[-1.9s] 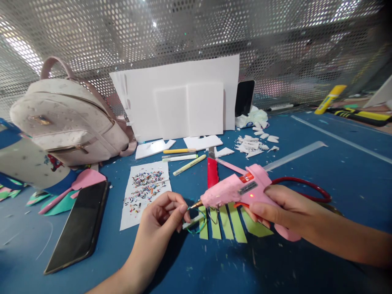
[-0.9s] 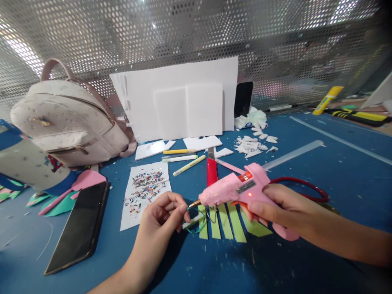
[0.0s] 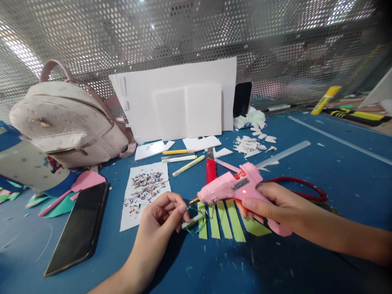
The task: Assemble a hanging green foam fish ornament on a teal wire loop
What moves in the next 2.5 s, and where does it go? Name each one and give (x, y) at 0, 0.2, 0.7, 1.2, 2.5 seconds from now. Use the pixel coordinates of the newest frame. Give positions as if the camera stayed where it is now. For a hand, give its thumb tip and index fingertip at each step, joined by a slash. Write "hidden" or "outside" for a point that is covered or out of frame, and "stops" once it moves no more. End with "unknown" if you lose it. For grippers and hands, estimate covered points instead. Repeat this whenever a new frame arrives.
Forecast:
pink hot glue gun: (241, 185) (245, 183) (244, 190) (248, 191) (246, 184)
right hand: (240, 200)/(243, 215) (241, 197)/(246, 216) (243, 208)/(248, 219) (249, 210)/(251, 220) (244, 199)/(247, 216)

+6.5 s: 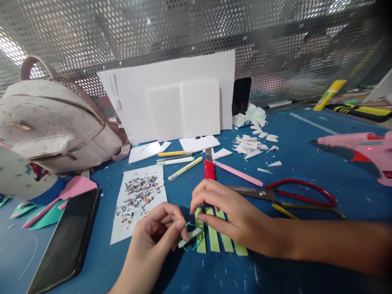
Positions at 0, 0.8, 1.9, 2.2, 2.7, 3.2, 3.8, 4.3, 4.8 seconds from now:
right hand: (200, 216)/(195, 217) (197, 215)/(200, 219) (199, 216)/(201, 220) (199, 216)/(201, 220) (197, 217)/(200, 220) (198, 219)/(201, 223) (196, 229)/(198, 227) (197, 222)/(198, 224) (210, 190)/(200, 196)

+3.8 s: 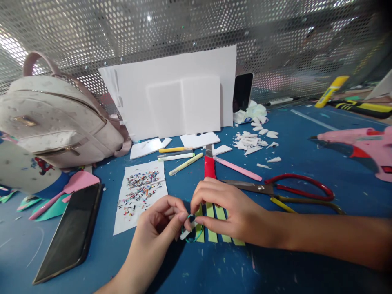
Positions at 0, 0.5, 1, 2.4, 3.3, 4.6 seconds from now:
right hand: (196, 220)/(198, 218) (197, 213)/(198, 215) (210, 182)/(200, 188) (219, 227)/(196, 214) stops

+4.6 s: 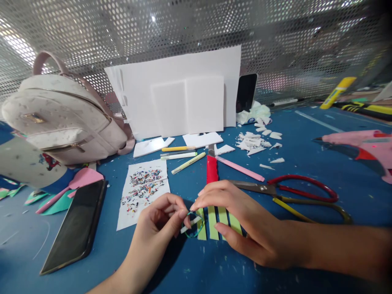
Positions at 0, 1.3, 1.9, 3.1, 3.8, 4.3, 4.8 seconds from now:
right hand: (220, 227)/(197, 212) (220, 224)/(198, 208) (221, 219)/(208, 207) (219, 222)/(220, 214) (229, 214)/(210, 199) (231, 212)/(213, 198) (232, 213)/(213, 198)

